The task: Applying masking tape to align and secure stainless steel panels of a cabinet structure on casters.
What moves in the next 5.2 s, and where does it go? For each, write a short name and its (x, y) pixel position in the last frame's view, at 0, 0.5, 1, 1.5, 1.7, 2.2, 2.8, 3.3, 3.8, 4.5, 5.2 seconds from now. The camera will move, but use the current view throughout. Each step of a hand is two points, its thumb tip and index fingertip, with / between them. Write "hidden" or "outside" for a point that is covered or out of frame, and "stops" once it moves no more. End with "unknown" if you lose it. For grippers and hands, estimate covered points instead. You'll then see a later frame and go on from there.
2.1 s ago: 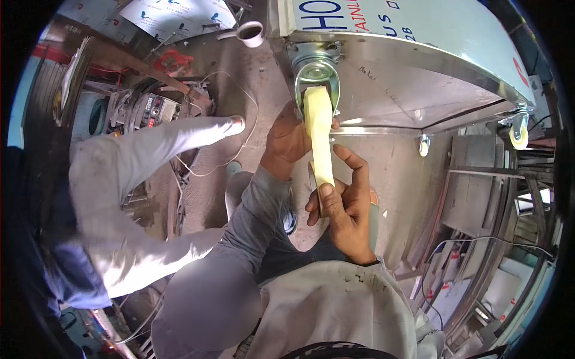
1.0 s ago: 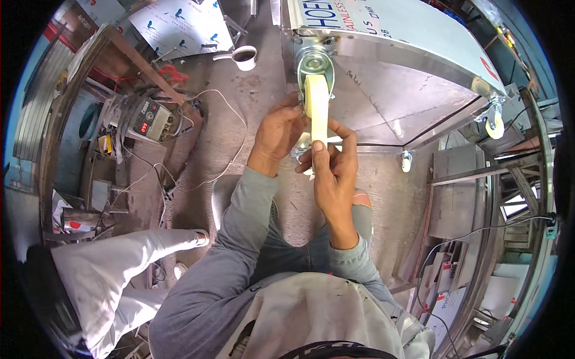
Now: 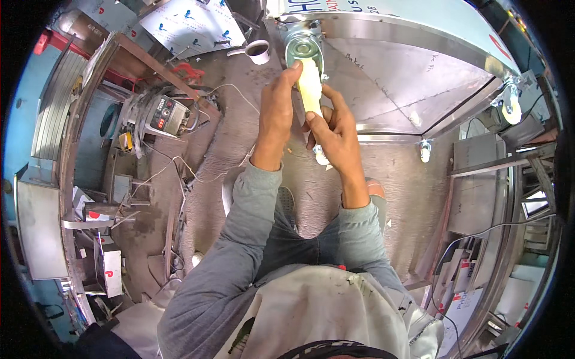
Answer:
masking tape roll: (314, 124) (317, 120) (333, 122) (326, 114) (324, 117) (322, 111) (317, 115) (312, 108) (315, 104) (329, 98) (333, 104)
left hand: (292, 63)/(312, 73) (298, 88)/(326, 82) (294, 78)/(321, 72) (309, 109)/(334, 71) (310, 96)/(310, 53) (311, 88)/(316, 60) (320, 95)/(313, 57) (308, 83)/(307, 57) (312, 79)/(315, 58) (314, 84)/(314, 53) (322, 81)/(315, 62)
right hand: (309, 110)/(320, 82) (310, 112)/(316, 87) (327, 127)/(340, 105) (317, 104)/(320, 86) (315, 111)/(318, 93) (314, 102)/(321, 80) (309, 108)/(314, 91) (299, 101)/(306, 89) (305, 94)/(315, 72) (317, 94)/(323, 74) (329, 99)/(344, 75)

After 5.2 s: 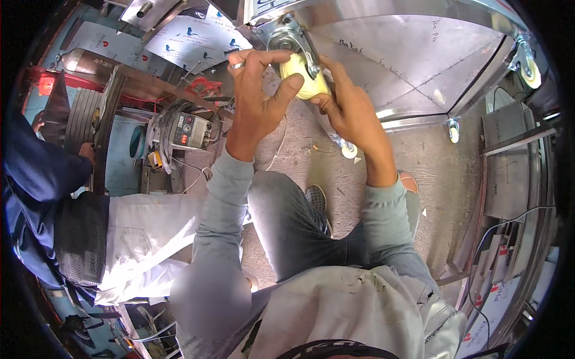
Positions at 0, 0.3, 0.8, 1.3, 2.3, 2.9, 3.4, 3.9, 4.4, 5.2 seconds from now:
masking tape roll: (325, 94) (320, 98) (316, 102) (302, 92) (358, 133) (402, 170) (385, 166) (373, 165) (347, 157) (349, 166)
swivel caster wheel: (301, 74) (296, 77) (293, 71) (273, 57) (280, 63) (255, 76) stops
left hand: (300, 74)/(288, 56) (311, 89)/(299, 59) (297, 77)/(287, 52) (298, 76)/(271, 35) (300, 73)/(276, 35) (311, 127)/(300, 118) (344, 145)/(344, 147) (332, 135)/(347, 142) (335, 136)/(345, 138) (347, 155)/(346, 155)
right hand: (319, 90)/(331, 61) (303, 99)/(307, 86) (302, 98)/(306, 69) (294, 82)/(295, 77) (368, 120)/(368, 120) (402, 158)/(410, 161) (388, 156)/(395, 156) (370, 162)/(376, 157) (346, 156)/(352, 151) (350, 164)/(355, 159)

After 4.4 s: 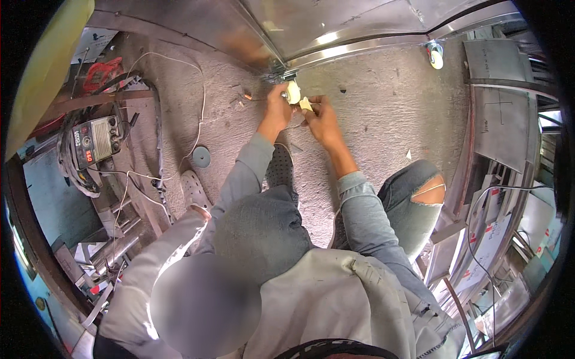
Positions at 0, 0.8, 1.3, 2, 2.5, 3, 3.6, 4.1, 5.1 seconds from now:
masking tape roll: (305, 108) (310, 120) (326, 126) (304, 118) (298, 121) (302, 116) (300, 121) stops
left hand: (282, 80)/(296, 80) (305, 106)/(304, 105) (314, 83)/(294, 82) (285, 79)/(294, 79) (279, 83)/(288, 83) (288, 85)/(289, 86) (286, 83)/(288, 86) (287, 93)/(291, 94) (286, 94)/(287, 90)
right hand: (305, 108)/(311, 97) (311, 118)/(317, 108) (331, 104)/(329, 108) (307, 95)/(304, 100) (297, 89)/(296, 98) (297, 89)/(300, 99) (291, 100)/(296, 96) (288, 101)/(292, 94) (293, 109)/(295, 97)

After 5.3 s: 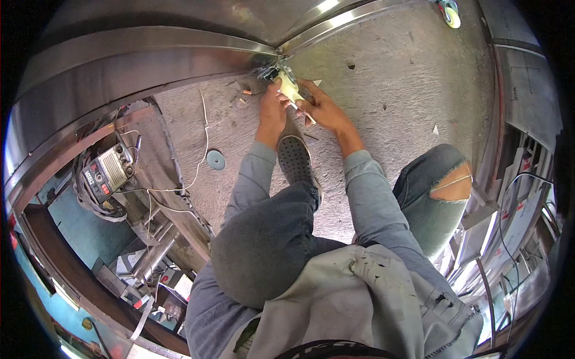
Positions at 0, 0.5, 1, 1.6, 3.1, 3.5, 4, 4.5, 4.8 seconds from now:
masking tape roll: (305, 112) (302, 104) (311, 105) (301, 105) (314, 102) (307, 109) (307, 102) (314, 98) (311, 96)
left hand: (279, 75)/(290, 77) (282, 78)/(293, 78) (280, 74)/(291, 75) (288, 81)/(291, 76) (289, 74)/(295, 75) (279, 74)/(289, 83) (301, 86)/(303, 85) (290, 75)/(290, 71) (286, 68)/(294, 70)
right hand: (299, 97)/(301, 78) (298, 91)/(300, 79) (300, 99)/(302, 83) (297, 93)/(300, 82) (305, 97)/(309, 83) (294, 93)/(296, 81) (297, 98)/(300, 79) (312, 99)/(307, 78) (310, 97)/(306, 76)

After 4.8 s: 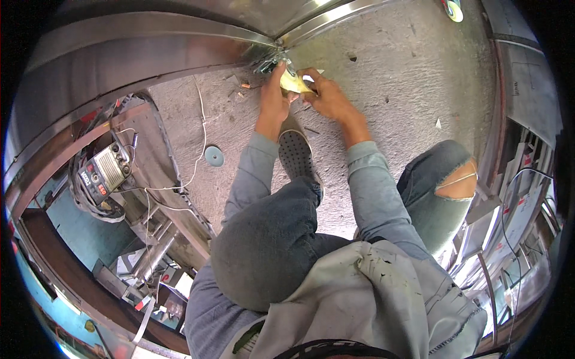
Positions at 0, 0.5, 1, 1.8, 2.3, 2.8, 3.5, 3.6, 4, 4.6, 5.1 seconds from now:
masking tape roll: (307, 91) (304, 92) (304, 96) (310, 111) (320, 94) (315, 84) (310, 95) (303, 96) (318, 96) (298, 90) (459, 66)
swivel caster wheel: (288, 79) (285, 75) (287, 79) (289, 71) (303, 70) (295, 70) (291, 74) (283, 73) (296, 71) (272, 81) (267, 81)
left hand: (281, 62)/(289, 64) (283, 74)/(290, 74) (276, 67)/(290, 76) (306, 74)/(298, 90) (297, 71)/(293, 83) (280, 68)/(297, 69) (281, 77)/(300, 76) (275, 76)/(293, 75) (278, 72)/(302, 80) (279, 74)/(281, 74) (272, 84)/(263, 88)
right hand: (306, 91)/(301, 70) (297, 87)/(297, 71) (298, 91)/(303, 76) (310, 83)/(303, 87) (306, 81)/(308, 72) (303, 82)/(304, 72) (295, 65)/(299, 73) (287, 70)/(293, 75) (301, 68)/(303, 72) (295, 91)/(298, 81) (469, 56)/(467, 38)

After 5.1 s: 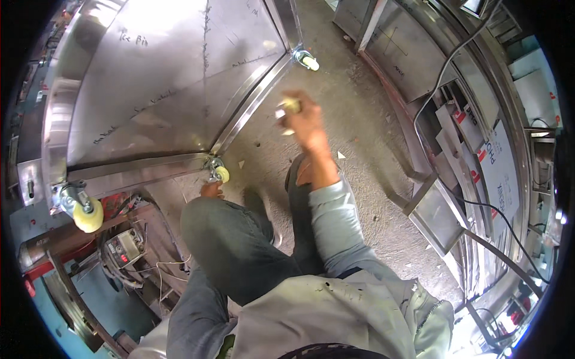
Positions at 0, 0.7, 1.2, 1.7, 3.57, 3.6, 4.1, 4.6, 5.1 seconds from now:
masking tape roll: (288, 115) (352, 98) (337, 81) (329, 76) (325, 77) (326, 77) (328, 76) (329, 74) (328, 81)
swivel caster wheel: (309, 62) (313, 57) (317, 52) (313, 54) (317, 47) (318, 47) (311, 49) (316, 47) (322, 48)
left hand: (222, 175)/(220, 179) (316, 56)/(316, 59) (303, 49)/(316, 51) (300, 59)/(316, 62) (318, 66)/(311, 49) (319, 66)/(311, 48) (318, 66)/(305, 49) (314, 60)/(321, 54) (312, 58)/(320, 51)
right hand: (288, 105)/(289, 92) (350, 92)/(359, 86) (338, 79)/(344, 71) (329, 77)/(332, 70) (321, 65)/(325, 62) (322, 66)/(325, 62) (319, 62)/(320, 61) (322, 62)/(321, 62) (320, 67)/(321, 64)

